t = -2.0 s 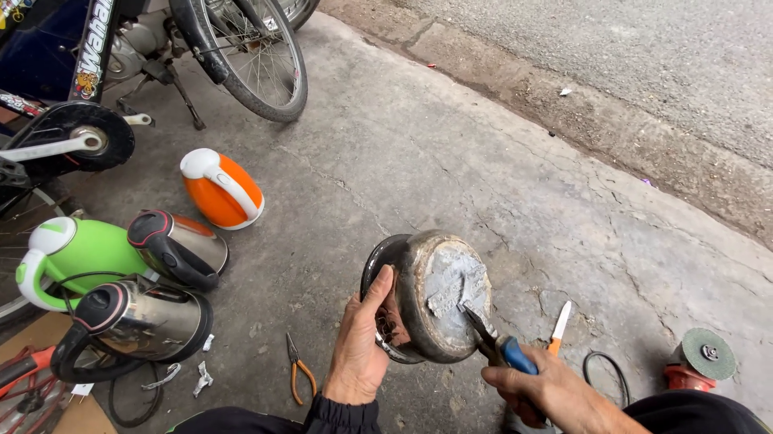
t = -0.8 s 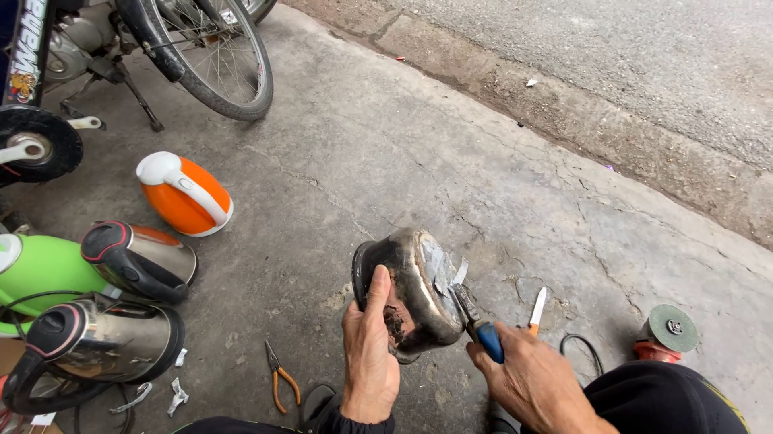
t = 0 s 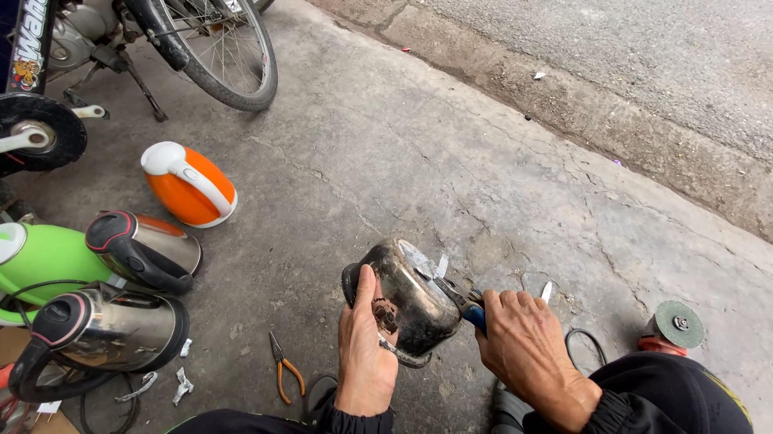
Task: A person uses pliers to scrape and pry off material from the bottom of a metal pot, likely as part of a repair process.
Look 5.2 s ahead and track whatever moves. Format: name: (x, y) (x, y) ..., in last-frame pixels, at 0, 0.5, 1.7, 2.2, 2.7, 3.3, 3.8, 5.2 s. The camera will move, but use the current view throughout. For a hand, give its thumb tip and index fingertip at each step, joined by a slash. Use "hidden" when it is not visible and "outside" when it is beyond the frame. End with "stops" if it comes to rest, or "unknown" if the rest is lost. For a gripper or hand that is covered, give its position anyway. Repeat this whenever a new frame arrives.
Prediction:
scorched metal pot: (403, 299) (400, 294) (403, 284) (393, 292) (396, 293) (387, 284) (422, 268) (465, 248)
blue-handled pliers: (469, 309) (469, 302) (472, 297) (459, 296) (468, 297) (462, 316) (490, 331) (452, 326)
left hand: (361, 271)/(363, 281) (358, 273)/(368, 274) (390, 260)/(388, 265) (367, 265)/(370, 270) (364, 267)/(374, 266) (330, 281)/(355, 261) (353, 263)/(383, 236) (460, 263)/(403, 221)
right hand: (474, 319)/(493, 310) (467, 311)/(487, 315) (472, 309)/(489, 297) (462, 316)/(480, 309) (466, 303)/(495, 298) (469, 345)/(472, 336) (494, 372)/(507, 364) (422, 335)/(432, 355)

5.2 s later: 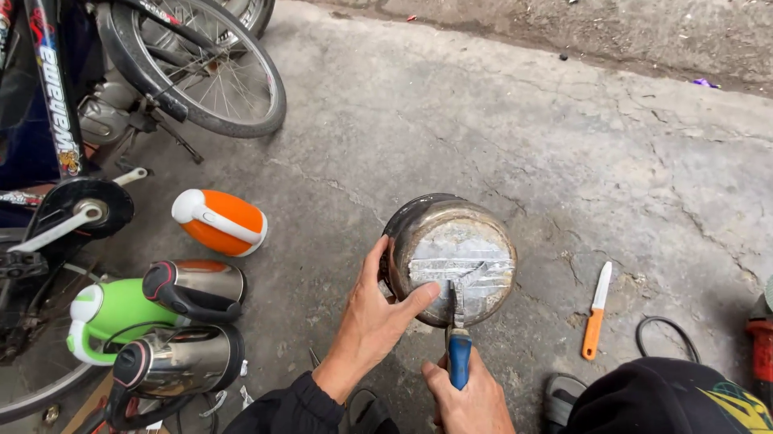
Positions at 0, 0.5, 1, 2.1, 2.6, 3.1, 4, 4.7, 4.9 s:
scorched metal pot: (449, 260) (442, 267) (440, 268) (441, 270) (442, 269) (441, 269) (408, 293) (398, 296) (397, 296)
blue-handled pliers: (458, 344) (458, 347) (456, 348) (456, 350) (457, 350) (459, 347) (445, 357) (438, 362) (437, 363)
left hand: (434, 286)/(384, 237) (436, 305)/(377, 242) (428, 295)/(378, 246) (423, 302)/(378, 247) (423, 295)/(378, 247) (422, 290)/(378, 248) (386, 281)/(359, 250) (388, 284)/(357, 242) (392, 284)/(359, 240)
right hand: (421, 360)/(439, 377) (420, 373)/(433, 388) (426, 377)/(435, 389) (423, 381)/(433, 389) (424, 376)/(432, 384) (429, 371)/(442, 382) (430, 381)/(451, 394) (432, 393)/(451, 388) (429, 394)/(452, 389)

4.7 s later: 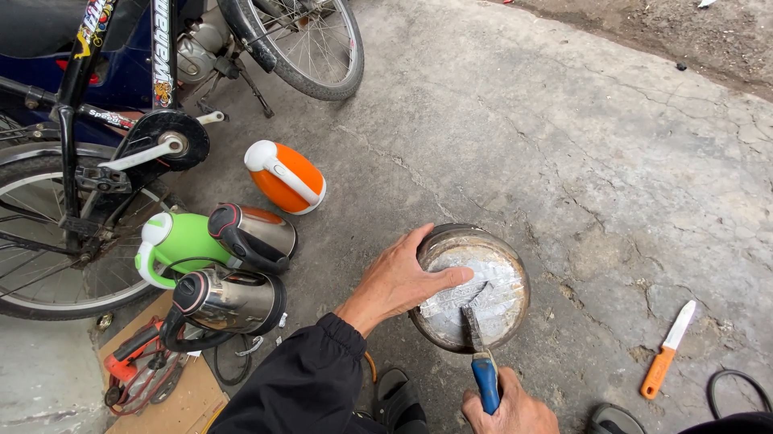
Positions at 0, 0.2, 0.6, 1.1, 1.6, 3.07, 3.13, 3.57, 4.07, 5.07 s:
scorched metal pot: (469, 288) (467, 288) (469, 287) (469, 288) (467, 289) (471, 260) (472, 256) (471, 259) (460, 262) (458, 272)
blue-handled pliers: (482, 363) (481, 364) (490, 361) (488, 362) (488, 364) hidden hidden hidden (494, 343) (493, 349)
left hand: (467, 273)/(430, 224) (471, 274)/(433, 223) (448, 246)/(434, 219) (444, 243)/(432, 221) (448, 250)/(432, 222) (452, 252)/(455, 247) (456, 256)/(457, 248) (469, 292)/(475, 276) (463, 287)/(480, 262) (456, 279)/(457, 279)

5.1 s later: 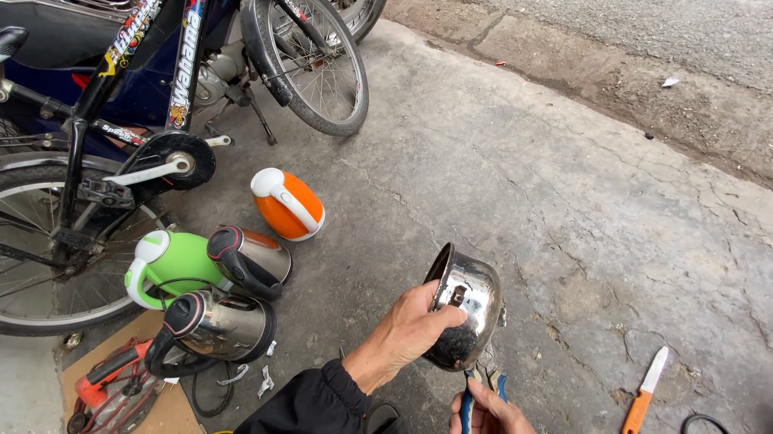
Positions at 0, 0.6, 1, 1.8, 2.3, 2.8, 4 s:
scorched metal pot: (464, 307) (463, 306) (475, 300) (474, 303) (477, 308) (503, 297) (501, 305)
blue-handled pliers: (484, 385) (484, 383) (497, 378) (502, 382) (503, 382) (522, 384) (522, 387)
left hand: (463, 314)/(462, 314) (453, 299)/(472, 305) (439, 293)/(442, 260) (437, 279)/(433, 296) (441, 305)/(447, 284) (444, 309)/(443, 301) (444, 302)/(444, 295)
right hand: (472, 378)/(452, 404) (472, 379)/(452, 404) (478, 374)/(465, 398) (480, 385)/(469, 406) (488, 381)/(472, 402) (501, 388)/(493, 407) (500, 392)/(494, 412)

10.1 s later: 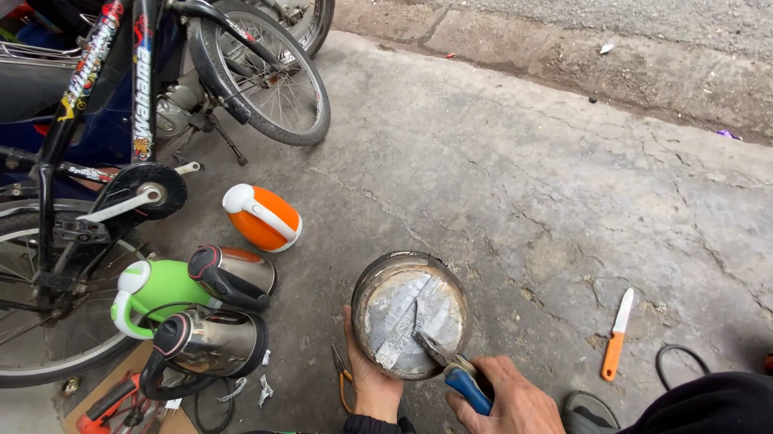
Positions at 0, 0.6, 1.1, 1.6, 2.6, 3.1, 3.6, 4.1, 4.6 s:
scorched metal pot: (412, 315) (426, 323) (419, 320) (416, 310) (401, 301) (431, 313) (429, 318) (429, 311) (435, 305)
blue-handled pliers: (459, 375) (466, 377) (475, 377) (502, 358) (495, 306) (528, 317) (528, 342) stops
left hand: (347, 311)/(381, 292) (364, 315)/(398, 301) (354, 316)/(387, 298) (350, 306)/(375, 291) (342, 293)/(376, 347) (366, 289)/(385, 286) (371, 291)/(391, 296) (374, 293)/(417, 281) (394, 293)/(411, 284)
right hand: (449, 395)/(466, 364) (449, 394)/(472, 382) (471, 404)/(478, 375) (489, 375)/(502, 370) (486, 324)/(500, 327) (524, 343)/(550, 335) (513, 366)/(531, 359) (507, 353)/(537, 370) (519, 361)/(537, 383)

